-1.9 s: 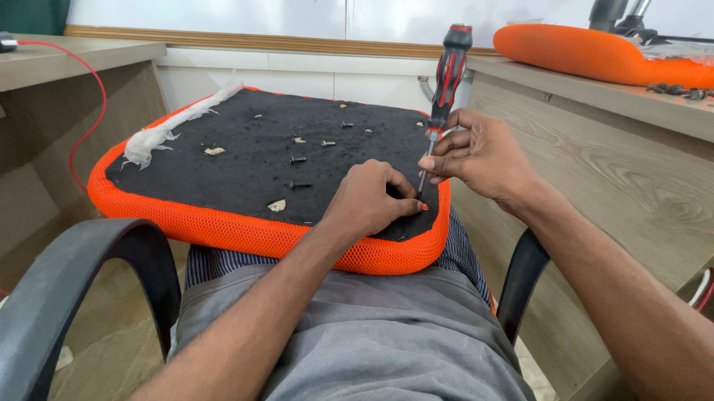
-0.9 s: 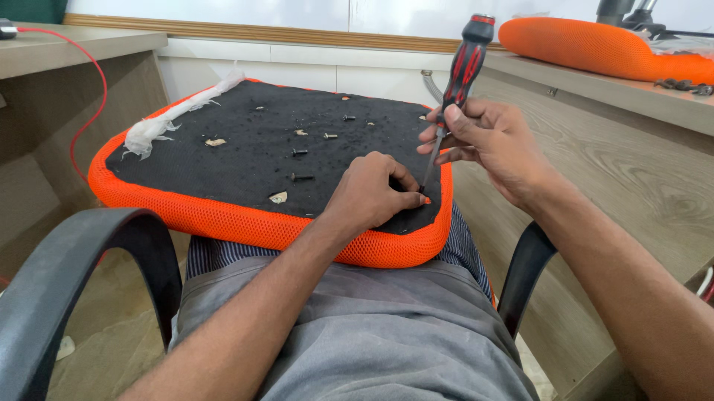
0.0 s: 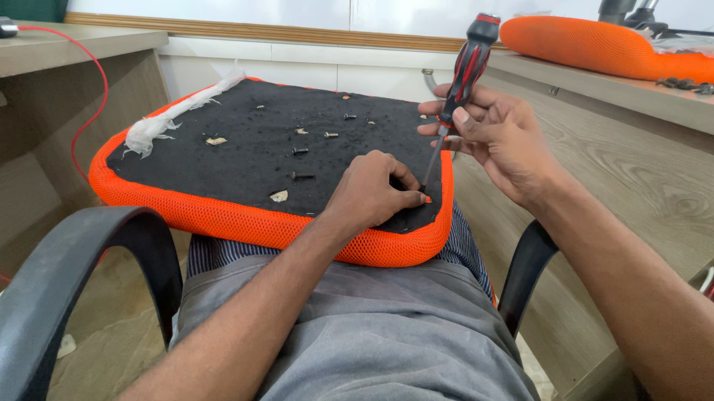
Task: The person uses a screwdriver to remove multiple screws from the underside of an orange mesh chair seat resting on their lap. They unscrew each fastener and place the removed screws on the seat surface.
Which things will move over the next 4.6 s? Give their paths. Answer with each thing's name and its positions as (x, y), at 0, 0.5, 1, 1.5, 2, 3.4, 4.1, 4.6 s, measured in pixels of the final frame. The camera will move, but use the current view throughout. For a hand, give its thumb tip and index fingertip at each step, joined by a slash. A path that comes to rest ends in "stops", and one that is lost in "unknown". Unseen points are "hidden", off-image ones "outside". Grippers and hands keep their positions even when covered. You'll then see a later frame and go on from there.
right hand: (456, 112)/(441, 93) (448, 107)/(443, 92) (462, 97)/(443, 86) (455, 108)/(441, 93) (447, 110)/(437, 99) (457, 112)/(437, 96) (449, 112)/(444, 102) (446, 115)/(442, 101)

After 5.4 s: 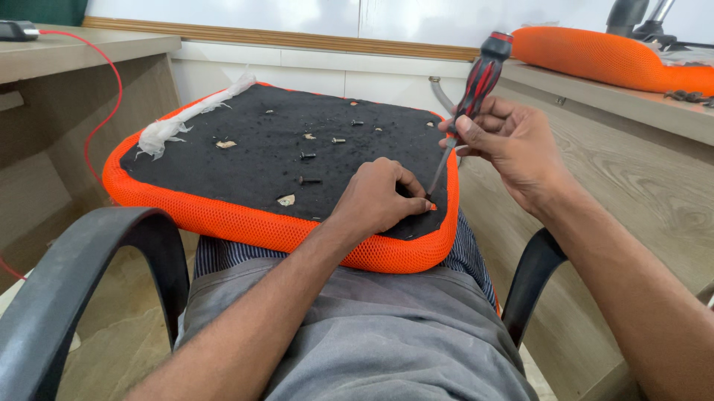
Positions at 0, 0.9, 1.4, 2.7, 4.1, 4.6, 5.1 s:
left hand: (427, 207)/(420, 200) (430, 208)/(419, 201) (428, 207)/(419, 200) (426, 207)/(420, 201) (438, 188)/(435, 184) (444, 182)/(430, 178) (439, 181)/(440, 172)
right hand: (461, 120)/(454, 114) (450, 132)/(443, 120) (467, 110)/(453, 101) (443, 130)/(449, 118) (462, 101)/(436, 99) (450, 113)/(443, 106) (458, 113)/(445, 101)

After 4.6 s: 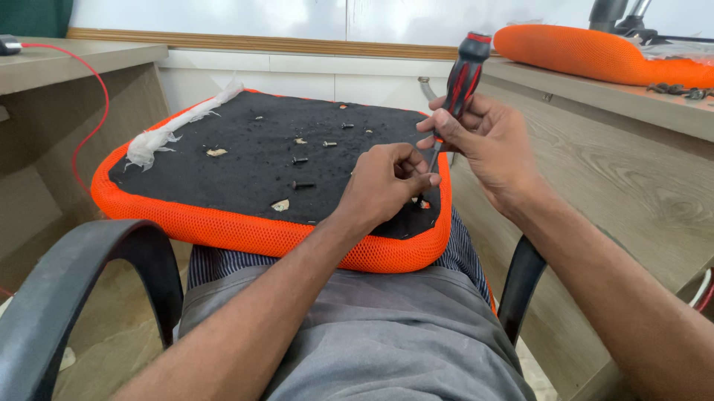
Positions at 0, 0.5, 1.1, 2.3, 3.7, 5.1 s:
red and black screwdriver: (452, 110) (445, 114) (446, 113) (440, 110) (451, 112) (400, 159)
left hand: (434, 182)/(420, 178) (429, 181)/(431, 172) (426, 179)/(433, 182) (422, 180)/(427, 184) (426, 184)/(422, 180) (296, 163)/(291, 156)
right hand: (437, 113)/(431, 107) (445, 114)/(432, 102) (447, 112)/(423, 104) (434, 122)/(427, 111) (442, 118)/(438, 107) (402, 166)/(403, 150)

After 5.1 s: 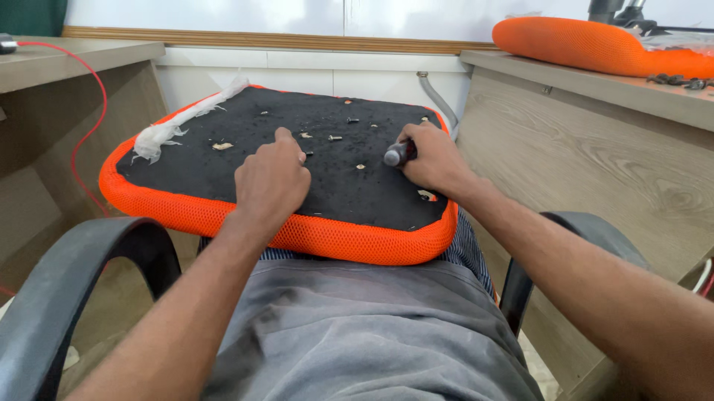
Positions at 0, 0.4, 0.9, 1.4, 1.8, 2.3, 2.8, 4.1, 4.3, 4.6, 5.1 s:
red and black screwdriver: (399, 154) (432, 134) (463, 121) (488, 122) (515, 137) (507, 118) (493, 123) (462, 149) stops
orange mesh chair seat: (286, 164) (299, 161) (316, 157) (316, 157) (330, 165) (340, 173) (346, 175) (315, 179) stops
black screw: hidden hidden (304, 153) (287, 156) (258, 145) (243, 145) (231, 144) hidden hidden (461, 183) (464, 185)
left hand: (294, 160)/(290, 153) (307, 148)/(305, 158) (297, 146)/(300, 151) (276, 146)/(283, 150) (239, 141)/(252, 142) (224, 152)/(219, 162) (225, 150)/(224, 149) (463, 193)/(454, 178) (467, 193)/(461, 178) (465, 196)/(463, 181) (468, 198)/(460, 185)
right hand: (402, 161)/(402, 145) (435, 145)/(447, 132) (455, 136)/(468, 137) (466, 115)/(473, 118) (489, 127)/(503, 140) (490, 131)/(508, 136) (485, 144)/(504, 146) (456, 167)/(462, 159) stops

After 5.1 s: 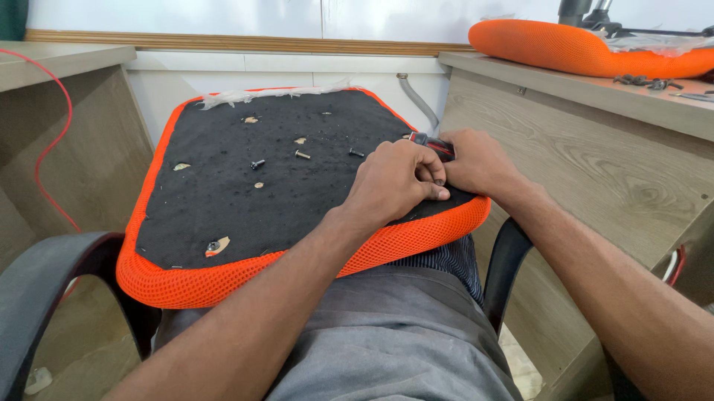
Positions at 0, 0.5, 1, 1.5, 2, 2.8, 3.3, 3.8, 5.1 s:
red and black screwdriver: (438, 148) (439, 139) (466, 82) (462, 82) (463, 83) (442, 84) (450, 81) (454, 79) (466, 85)
left hand: (445, 196)/(436, 184) (440, 195)/(435, 179) (438, 200)/(428, 183) (437, 200)/(426, 185) (439, 201)/(427, 185) (450, 183)/(425, 182) (447, 171)/(433, 177) (441, 172)/(440, 174) (444, 188)/(434, 181)
right hand: (434, 168)/(441, 160) (439, 155)/(441, 156) (461, 48)/(452, 56) (456, 47)/(450, 56) (456, 48)/(449, 56) (426, 61)/(424, 67) (445, 54)/(432, 56) (459, 61)/(445, 45) (447, 67)/(479, 31)

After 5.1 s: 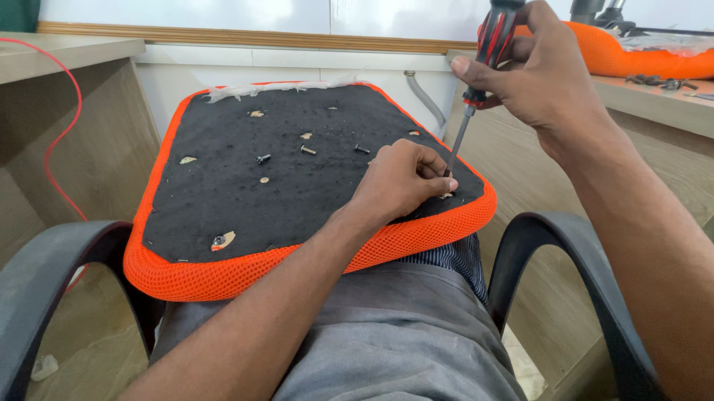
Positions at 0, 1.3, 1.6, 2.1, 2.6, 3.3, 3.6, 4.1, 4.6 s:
red and black screwdriver: (479, 82) (472, 82) (463, 85) (475, 83) (463, 85) (464, 87) (464, 86) (471, 85) (470, 86)
left hand: (453, 187)/(443, 180) (453, 161)/(446, 159) (452, 159)/(453, 159) (458, 156)/(460, 159) (457, 157)/(450, 156) (455, 156)/(450, 159) (449, 153)/(459, 156) (459, 159)/(452, 153) (456, 156)/(456, 155)
right hand: (460, 64)/(493, 28) (469, 65)/(452, 40) (465, 82)/(457, 55) (484, 70)/(459, 49) (467, 72)/(452, 60) (470, 70)/(457, 49) (460, 76)/(459, 49) (457, 84)/(466, 52) (457, 70)/(474, 48)

